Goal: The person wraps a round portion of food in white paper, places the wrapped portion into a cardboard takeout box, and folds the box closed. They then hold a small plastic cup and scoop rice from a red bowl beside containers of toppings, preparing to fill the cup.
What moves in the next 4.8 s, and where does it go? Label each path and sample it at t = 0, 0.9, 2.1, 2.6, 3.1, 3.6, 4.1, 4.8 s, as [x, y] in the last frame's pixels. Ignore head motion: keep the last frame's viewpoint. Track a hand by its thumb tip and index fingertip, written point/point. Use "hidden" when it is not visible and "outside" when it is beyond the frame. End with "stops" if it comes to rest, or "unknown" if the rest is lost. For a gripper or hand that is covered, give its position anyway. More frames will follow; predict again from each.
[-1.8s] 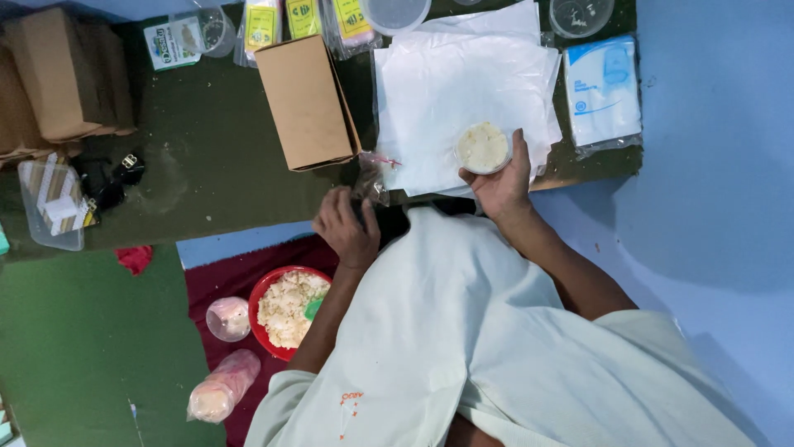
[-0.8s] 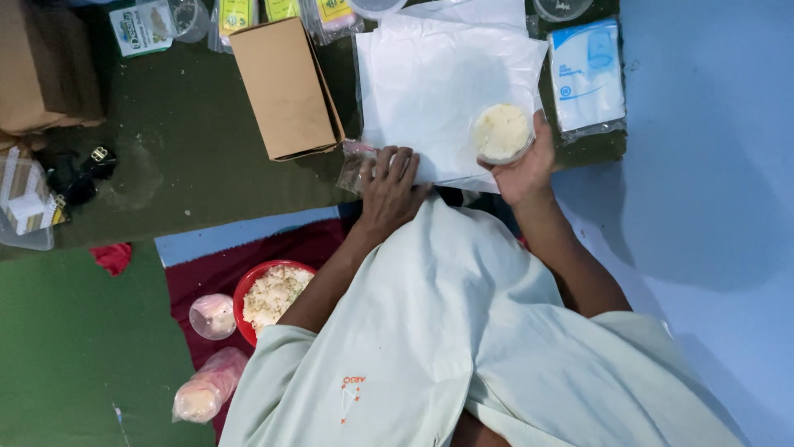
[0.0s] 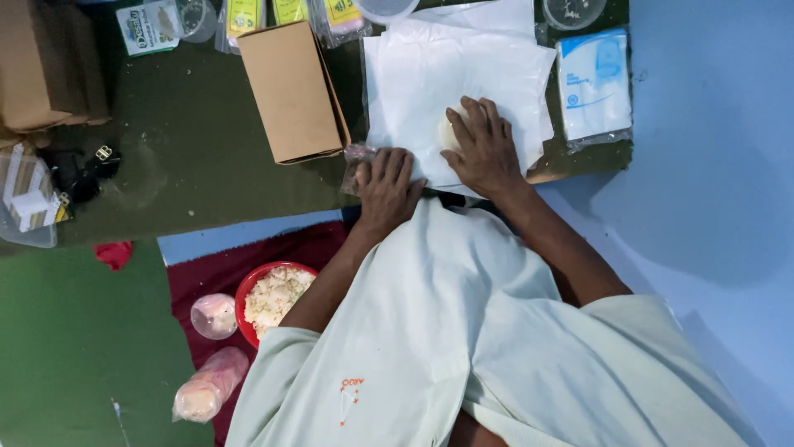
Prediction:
left hand: [425, 178]/[412, 154] [440, 173]/[433, 148] [442, 162]/[432, 148] stops
right hand: [440, 149]/[446, 110] [436, 154]/[451, 109] [443, 155]/[466, 111] [436, 150]/[440, 112] [442, 139]/[467, 93] [441, 148]/[464, 97] [440, 144]/[461, 99] [448, 145]/[472, 105]

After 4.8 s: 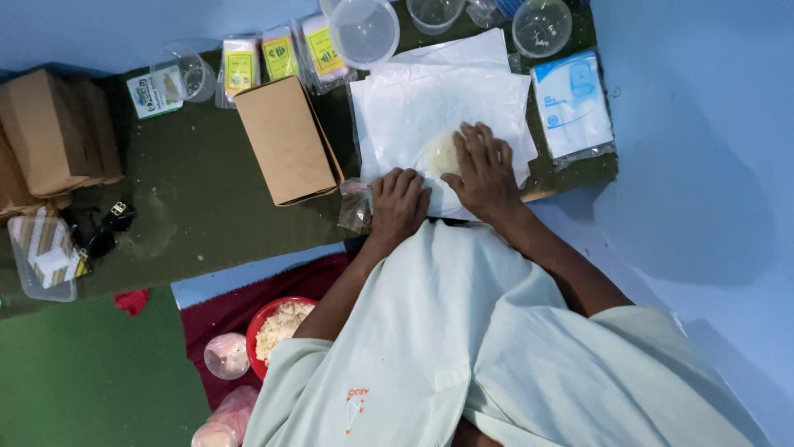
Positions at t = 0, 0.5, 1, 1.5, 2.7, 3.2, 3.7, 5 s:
clear plastic cup: [450, 154] [456, 146] [456, 146] [450, 142] [480, 122] [544, 102] [564, 87] [570, 86]
left hand: [429, 189]/[423, 177] [442, 176]/[422, 138] [442, 175]/[427, 139] [434, 165]/[420, 136] [426, 163]/[422, 140] [428, 164]/[423, 142] [427, 166]/[424, 142] [431, 183]/[423, 161]
right hand: [437, 174]/[455, 135] [447, 167]/[457, 122] [443, 166]/[452, 122] [441, 164]/[442, 122] [519, 111]/[477, 102] [585, 91]/[530, 95] [597, 75]/[570, 86] [471, 197]/[469, 172]

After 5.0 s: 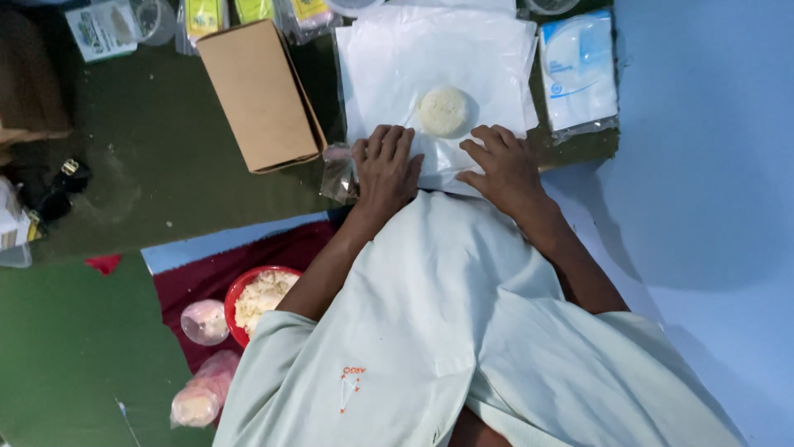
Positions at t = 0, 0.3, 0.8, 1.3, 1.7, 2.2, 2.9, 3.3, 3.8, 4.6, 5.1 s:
left hand: [419, 155]/[413, 130] [426, 169]/[412, 141] [408, 155]/[412, 151] [409, 153]/[404, 152] [400, 150]/[395, 147] [399, 138]/[390, 139] [393, 132]/[387, 138] [385, 122]/[371, 112] [460, 162]/[460, 146] [457, 159]/[457, 126] [458, 158]/[457, 126]
right hand: [461, 172]/[461, 144] [449, 167]/[448, 147] [450, 150]/[451, 145] [472, 140]/[480, 139] [486, 142]/[490, 130] [496, 126]/[493, 129] [486, 109]/[495, 113] [486, 109]/[497, 116] [489, 110]/[498, 118] [514, 119]/[517, 116] [512, 124]/[520, 109]

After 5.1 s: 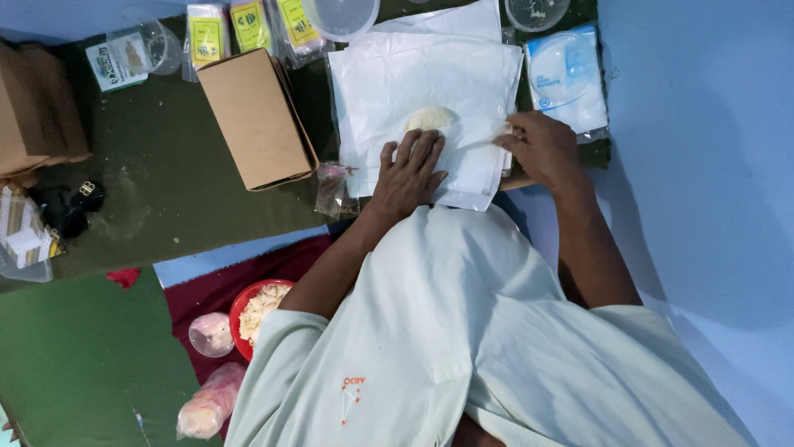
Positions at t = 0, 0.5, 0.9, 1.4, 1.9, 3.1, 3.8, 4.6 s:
white wrapping paper sheet: [424, 98] [424, 97] [422, 98] [421, 97] [419, 99] [414, 101] [419, 127] [423, 138]
left hand: [447, 170]/[444, 139] [447, 169]/[445, 138] [446, 169]/[440, 139] [446, 168]/[441, 138] [446, 169]/[441, 137] [445, 169]/[439, 137] [443, 172]/[440, 143] [427, 168]/[424, 157]
right hand: [500, 135]/[507, 121] [506, 110]/[516, 109] [481, 78]/[502, 47] [488, 65]/[498, 45] [454, 69]/[462, 37] [423, 82]/[439, 92] [438, 127]/[436, 127] [440, 142]/[440, 144]

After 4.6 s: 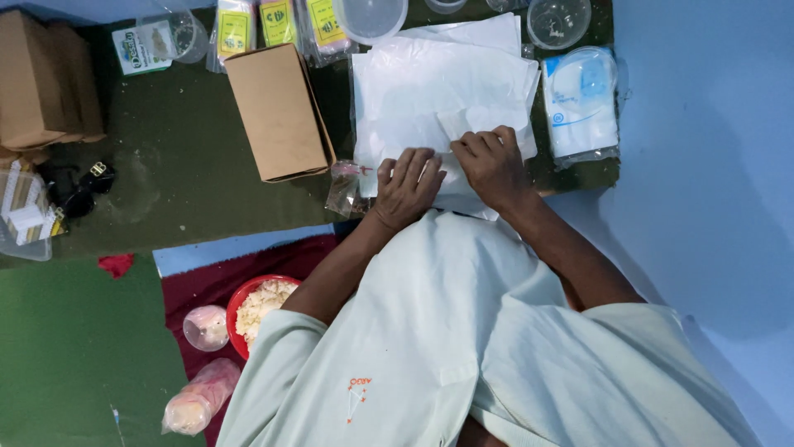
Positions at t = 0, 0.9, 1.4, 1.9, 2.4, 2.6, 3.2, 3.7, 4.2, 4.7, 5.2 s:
left hand: [443, 169]/[442, 158] [449, 170]/[448, 145] [447, 172]/[448, 145] [447, 172]/[448, 143] [446, 172]/[449, 143] [447, 172]/[449, 144] [442, 158]/[418, 134] [420, 151]/[409, 147] [442, 162]/[432, 148] [457, 172]/[456, 144] [455, 172]/[456, 143]
right hand: [456, 145]/[456, 147] [454, 155]/[455, 151] [468, 125]/[464, 115] [477, 135]/[483, 113] [495, 138]/[494, 114] [454, 145]/[447, 127] [452, 159]/[443, 137] [451, 159]/[443, 142] [458, 166]/[452, 154] [465, 166]/[465, 155] [483, 149]/[485, 138]

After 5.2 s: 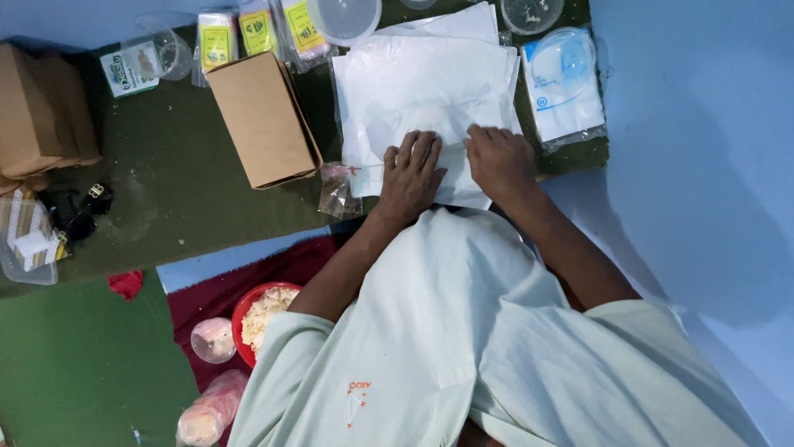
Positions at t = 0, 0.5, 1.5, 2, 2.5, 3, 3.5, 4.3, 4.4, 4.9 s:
white wrapping paper sheet: [427, 124] [428, 124] [427, 126] [421, 126] [409, 130] [410, 131] [414, 129] [408, 125] stops
left hand: [444, 167]/[441, 138] [444, 172]/[441, 141] [443, 170]/[438, 143] [442, 172]/[438, 144] [443, 173]/[434, 149] [448, 180]/[441, 144] [444, 174]/[435, 141] [433, 170]/[424, 136] stops
right hand: [469, 141]/[470, 130] [473, 140]/[475, 135] [476, 107]/[494, 84] [461, 106]/[466, 111] [426, 124]/[427, 123] [427, 114]/[422, 113] [463, 105]/[456, 94] [428, 139]/[415, 115] [424, 143]/[412, 114] [433, 147]/[422, 119]

